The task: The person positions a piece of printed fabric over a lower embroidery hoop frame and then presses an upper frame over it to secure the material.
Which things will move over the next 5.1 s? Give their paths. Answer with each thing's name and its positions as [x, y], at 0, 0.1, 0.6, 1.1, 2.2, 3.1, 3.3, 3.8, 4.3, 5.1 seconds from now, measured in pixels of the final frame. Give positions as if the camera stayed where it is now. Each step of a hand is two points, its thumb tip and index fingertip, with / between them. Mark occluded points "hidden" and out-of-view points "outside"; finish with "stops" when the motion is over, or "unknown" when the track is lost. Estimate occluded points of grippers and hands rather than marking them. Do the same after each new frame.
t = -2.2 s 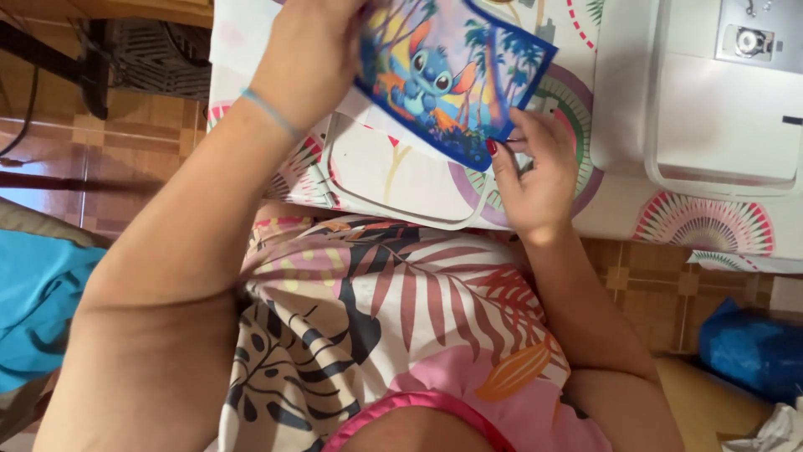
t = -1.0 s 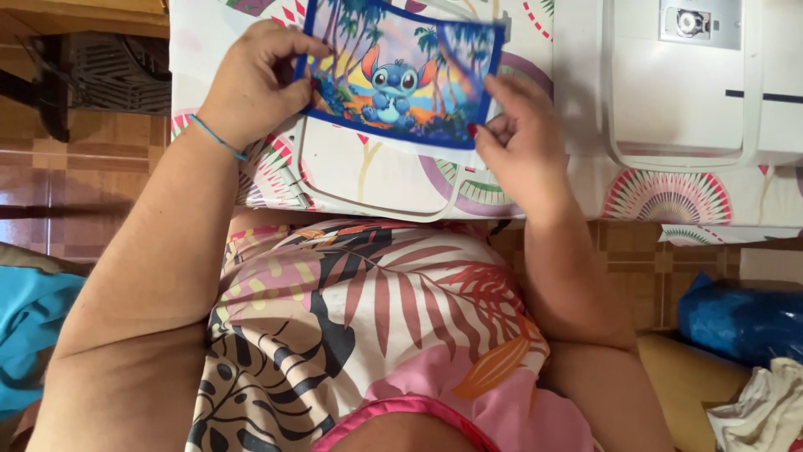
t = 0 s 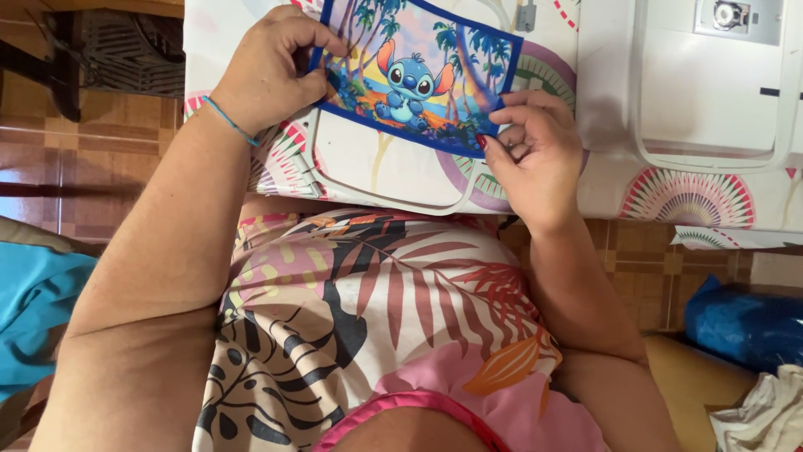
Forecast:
outer embroidery hoop with bracket and screw: [414, 102] [414, 102] [414, 102] [414, 102] [413, 97] [411, 97] [410, 92] [421, 84] [431, 54] [429, 53]
left hand: [314, 73]/[340, 49] [314, 73]/[340, 50] [310, 67]/[340, 53] [310, 69]/[339, 58] [310, 77]/[332, 65] [341, 100]/[349, 46] [344, 110]/[347, 48] [346, 122]/[350, 49] [351, 160]/[355, 50] [366, 156]/[355, 49]
right hand: [491, 138]/[497, 119] [490, 139]/[498, 118] [498, 138]/[516, 118] [486, 146]/[493, 112] [469, 160]/[482, 132] [465, 166]/[477, 136] [463, 178]/[476, 139] [460, 180]/[475, 147] [464, 170]/[481, 142] [468, 157]/[481, 122]

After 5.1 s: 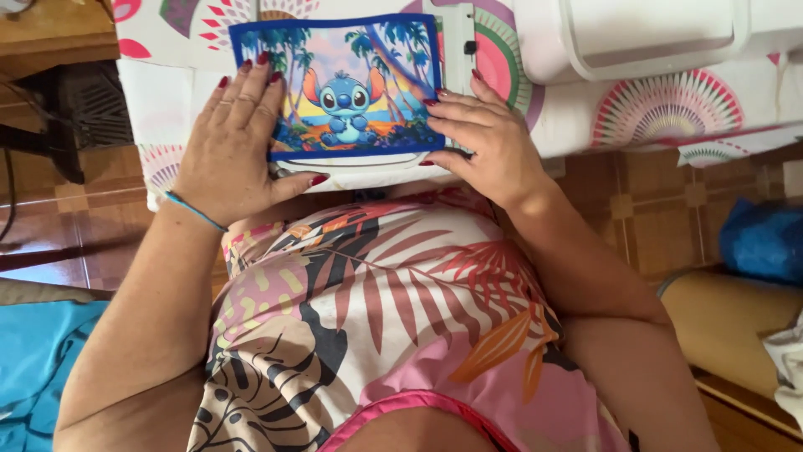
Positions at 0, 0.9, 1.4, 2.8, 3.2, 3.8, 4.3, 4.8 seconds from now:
blue-edged Stitch print fabric: [341, 87] [325, 101] [320, 107] [319, 106] [324, 96] [338, 95] [338, 99] [343, 102]
outer embroidery hoop with bracket and screw: [358, 67] [339, 65] [339, 65] [339, 65] [339, 65] [357, 68] [352, 68] [364, 73]
left hand: [316, 183]/[281, 81] [308, 188]/[261, 90] [310, 193]/[266, 100] [310, 194]/[266, 99] [311, 188]/[264, 88] [316, 192]/[273, 89] [266, 114]/[249, 58] [267, 112]/[258, 62]
right hand: [424, 159]/[428, 121] outside outside outside outside/[371, 15] [424, 161]/[426, 137] [423, 165]/[426, 141] [429, 163]/[432, 144]

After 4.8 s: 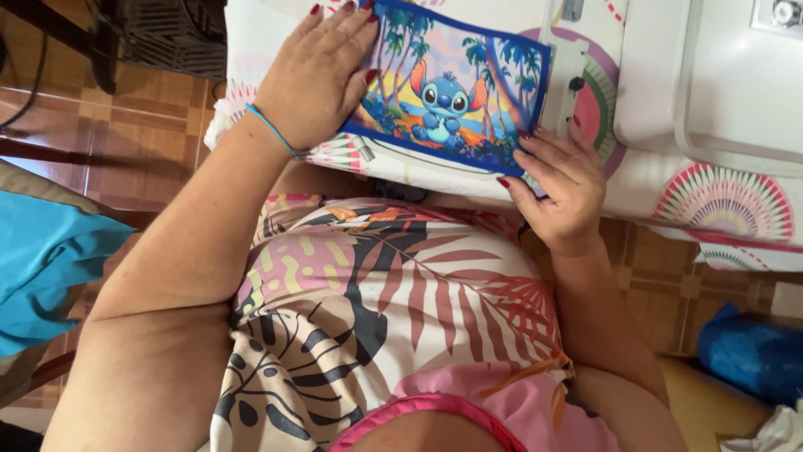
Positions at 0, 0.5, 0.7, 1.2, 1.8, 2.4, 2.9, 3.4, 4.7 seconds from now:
left hand: [367, 74]/[376, 23] [380, 99]/[382, 27] [380, 125]/[382, 30] [381, 127]/[377, 29] [380, 129]/[377, 30] [377, 130]/[380, 29] [378, 130]/[379, 29] [376, 132]/[378, 31] [377, 115]/[376, 30]

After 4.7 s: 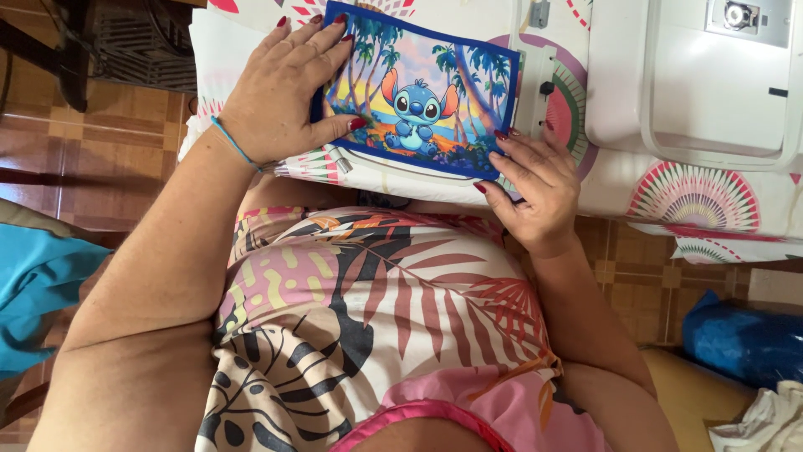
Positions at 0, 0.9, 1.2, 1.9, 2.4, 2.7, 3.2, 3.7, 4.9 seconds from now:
plain inner embroidery hoop frame: [730, 59] [730, 59] [730, 59] [730, 59] [730, 59] [730, 59] [730, 59] [612, 101] [423, 58]
right hand: [482, 178]/[493, 156] [504, 116]/[509, 83] [502, 116]/[510, 79] [491, 122]/[506, 84] [479, 142]/[505, 86] [496, 133]/[517, 96] [681, 168]/[695, 145] [551, 219]/[537, 194] [431, 128]/[415, 106]

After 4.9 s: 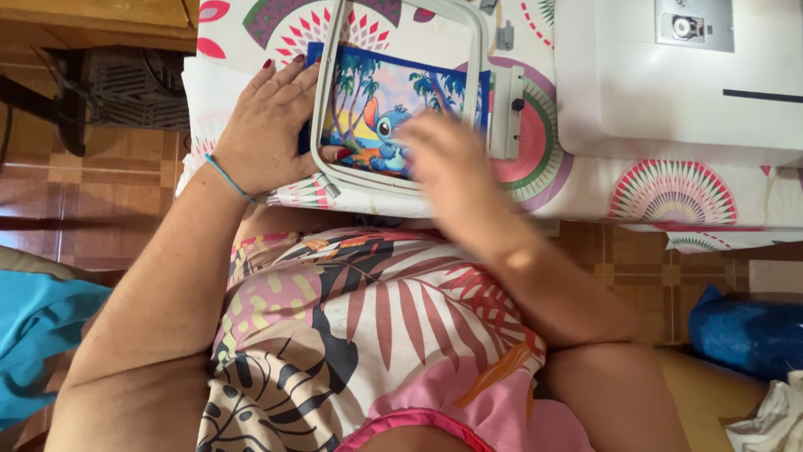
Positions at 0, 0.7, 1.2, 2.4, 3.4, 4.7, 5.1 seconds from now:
left hand: [341, 159]/[333, 76] [342, 157]/[333, 75] [324, 131]/[327, 83] [306, 124]/[321, 73] [330, 48]/outside [327, 21]/outside [331, 26]/outside
right hand: [413, 151]/[397, 131] [473, 123]/[458, 96] [473, 124]/[464, 88] stops

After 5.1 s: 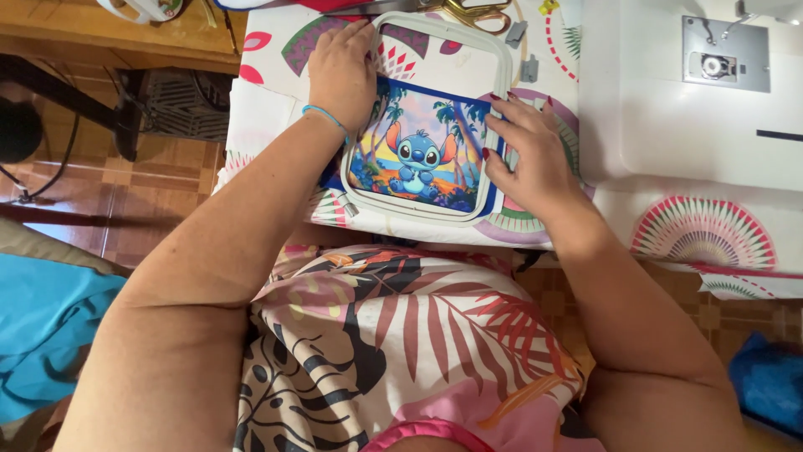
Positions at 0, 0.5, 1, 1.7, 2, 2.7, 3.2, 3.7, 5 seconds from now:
blue-edged Stitch print fabric: [415, 146] [418, 141] [412, 141] [413, 146] [417, 144] [419, 148] [421, 131] [427, 133] [420, 130]
left hand: [367, 55]/[374, 25] [373, 65]/[374, 25] [413, 124]/[445, 80] [383, 144]/[407, 98] [428, 240]/[438, 180] [388, 115]/[382, 112] [360, 141]/[328, 151] [365, 144]/[341, 153] [380, 81]/[362, 91]
right hand: [492, 152]/[488, 118] [490, 151]/[485, 117] [489, 146]/[484, 112] [489, 149]/[483, 116] [493, 146]/[487, 115] [523, 128]/[525, 125] [485, 182]/[513, 208] [489, 183]/[509, 207] [493, 112]/[516, 121]

